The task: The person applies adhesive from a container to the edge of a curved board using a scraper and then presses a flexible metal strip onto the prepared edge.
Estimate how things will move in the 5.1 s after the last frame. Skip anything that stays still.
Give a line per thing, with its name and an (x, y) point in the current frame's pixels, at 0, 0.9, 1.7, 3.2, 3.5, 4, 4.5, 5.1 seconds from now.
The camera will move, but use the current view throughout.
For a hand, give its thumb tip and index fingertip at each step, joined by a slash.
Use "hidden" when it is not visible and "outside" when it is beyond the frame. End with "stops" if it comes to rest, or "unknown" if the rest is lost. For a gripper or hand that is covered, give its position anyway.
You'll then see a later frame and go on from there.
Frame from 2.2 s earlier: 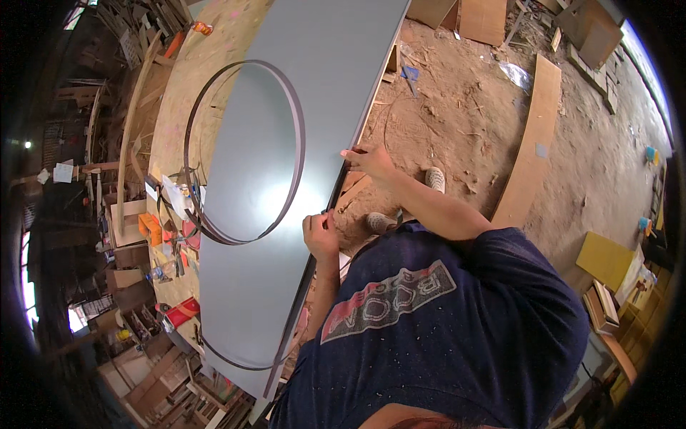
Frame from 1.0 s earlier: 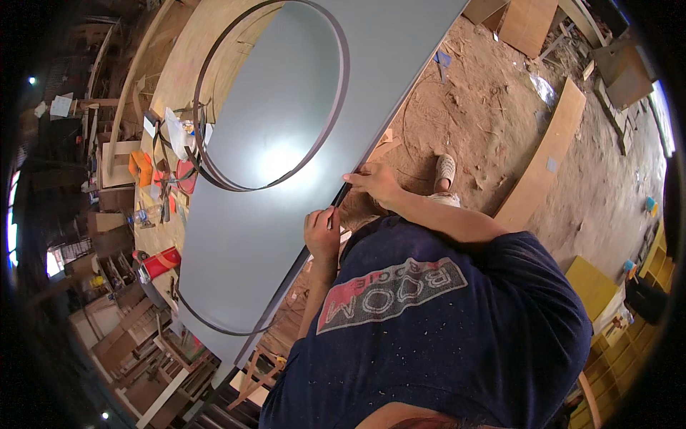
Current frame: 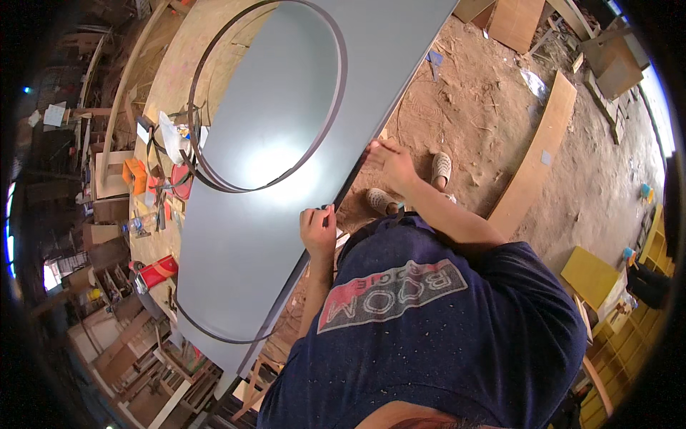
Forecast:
dark flexible edging strip: (347, 186) (344, 189) (344, 192) (319, 231) (305, 249) (297, 264) (294, 275) (287, 283)
left hand: (332, 209)/(327, 215) (330, 210)/(326, 216) (329, 216)/(324, 222) (314, 234)/(313, 236) (300, 254)/(300, 257) (291, 275)/(290, 274) (291, 285)/(288, 284) (284, 294)/(282, 295)
right hand: (370, 145)/(366, 145) (359, 155)/(357, 157) (367, 151)/(360, 155) (320, 217)/(322, 217) (305, 233)/(310, 233) (298, 245)/(305, 244) (296, 258)/(303, 255) (287, 269)/(297, 260)

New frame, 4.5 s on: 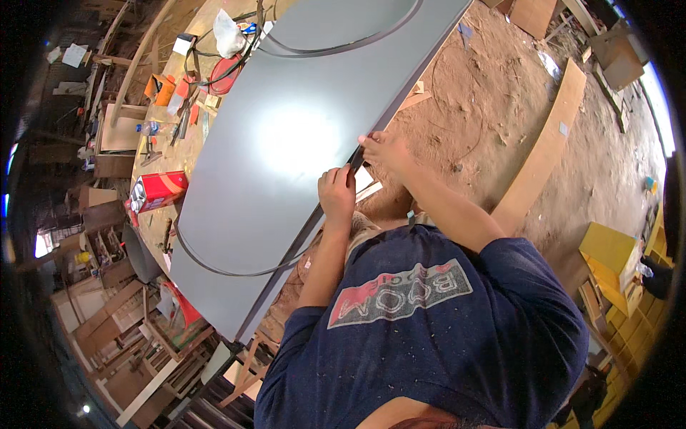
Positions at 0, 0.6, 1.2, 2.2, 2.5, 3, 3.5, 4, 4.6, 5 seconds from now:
dark flexible edging strip: (355, 159) (343, 173) (345, 172) (319, 221) (317, 223) (316, 221) (319, 216) (319, 216) (319, 217) (300, 245)
left hand: (350, 171)/(348, 167) (338, 184)/(336, 185) (333, 187)/(332, 185) (307, 268)/(302, 271) (299, 268)/(295, 271) (288, 263)/(286, 267) (286, 262)/(281, 267) (286, 261)/(282, 267) (287, 262)/(282, 268) (286, 269)/(281, 275)
right hand: (362, 135)/(365, 141) (347, 152)/(354, 153) (355, 137)/(358, 143) (329, 186)/(334, 193) (326, 191)/(332, 197) (326, 190)/(331, 195) (334, 180)/(339, 184) (337, 177)/(341, 181) (343, 171)/(346, 173) (305, 222)/(313, 223)

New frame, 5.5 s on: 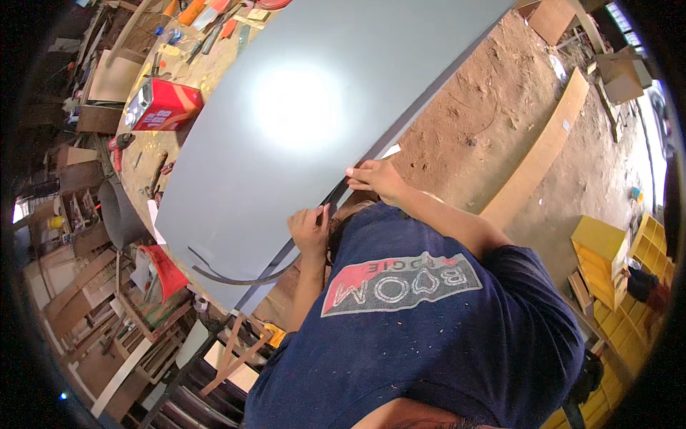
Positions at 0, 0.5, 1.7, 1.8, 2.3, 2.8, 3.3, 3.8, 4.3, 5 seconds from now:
dark flexible edging strip: (337, 191) (313, 217) (285, 250) (289, 248) (279, 260) (278, 258) (284, 253) (274, 265) stops
left hand: (326, 206)/(320, 214) (303, 235)/(298, 242) (255, 296)/(252, 294) (253, 297)/(250, 293) (236, 306)/(231, 303) (220, 302)/(217, 300) (209, 301)/(206, 299) (237, 307)/(234, 306) stops
right hand: (350, 168)/(353, 174) (323, 192)/(325, 193) (301, 215)/(306, 219) (306, 210)/(310, 213) (310, 205)/(313, 201) (313, 203)/(315, 201) (307, 204)/(310, 206) (293, 232)/(294, 231) (282, 239)/(285, 239) (283, 238)/(286, 240)

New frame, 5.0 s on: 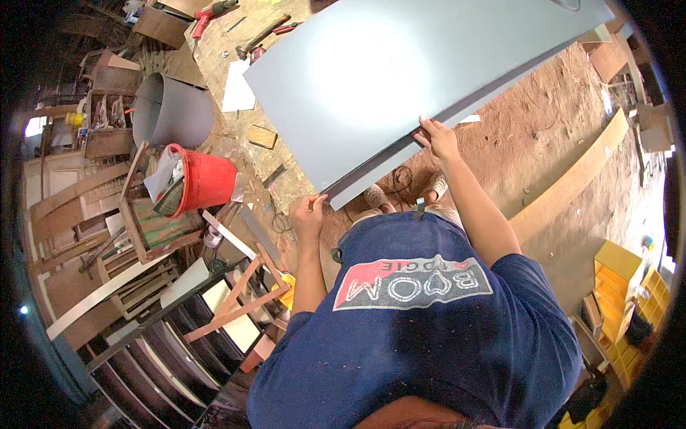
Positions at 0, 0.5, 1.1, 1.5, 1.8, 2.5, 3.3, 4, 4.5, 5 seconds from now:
long grey laminated board: (423, 49) (423, 49) (413, 46) (414, 47) (412, 45) (420, 48) (443, 42) (480, 30) (502, 26) (496, 13)
dark flexible edging strip: (394, 147) (395, 146) (393, 147) (400, 143) (397, 146) (407, 162) (449, 144) (474, 115) (508, 90) hidden
left hand: (323, 196)/(317, 200) (321, 194)/(316, 199) (324, 185)/(317, 185) (331, 181)/(326, 178) (333, 184)/(329, 183) (342, 197)/(339, 194) (344, 207)/(341, 201) (337, 192)/(311, 181) (436, 118)/(424, 93) (467, 74)/(450, 47)
right hand: (422, 117)/(419, 124) (380, 147)/(381, 152) (369, 152)/(374, 160) (373, 148)/(376, 154) (375, 150)/(378, 158) (385, 165)/(385, 168) (395, 169)/(397, 179) (457, 120)/(452, 123) (494, 86)/(488, 92) (535, 64)/(531, 64)

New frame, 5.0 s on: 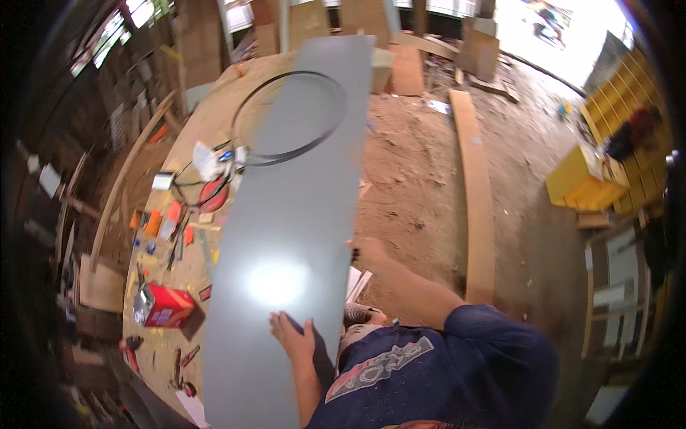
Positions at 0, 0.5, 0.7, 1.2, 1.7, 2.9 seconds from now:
long grey laminated board: (292, 220) (285, 241) (290, 246) (295, 227) (289, 228) (281, 223)
left hand: (309, 322)/(281, 313) (317, 287)/(290, 276) (317, 283)/(290, 275) (314, 270)/(287, 271) (313, 263)/(291, 269) (316, 255)/(305, 248)
right hand: (350, 241)/(347, 243) (367, 192)/(367, 196) (371, 190)/(372, 195) (364, 192)/(372, 195) (330, 203)/(329, 198) (332, 234)/(329, 218)

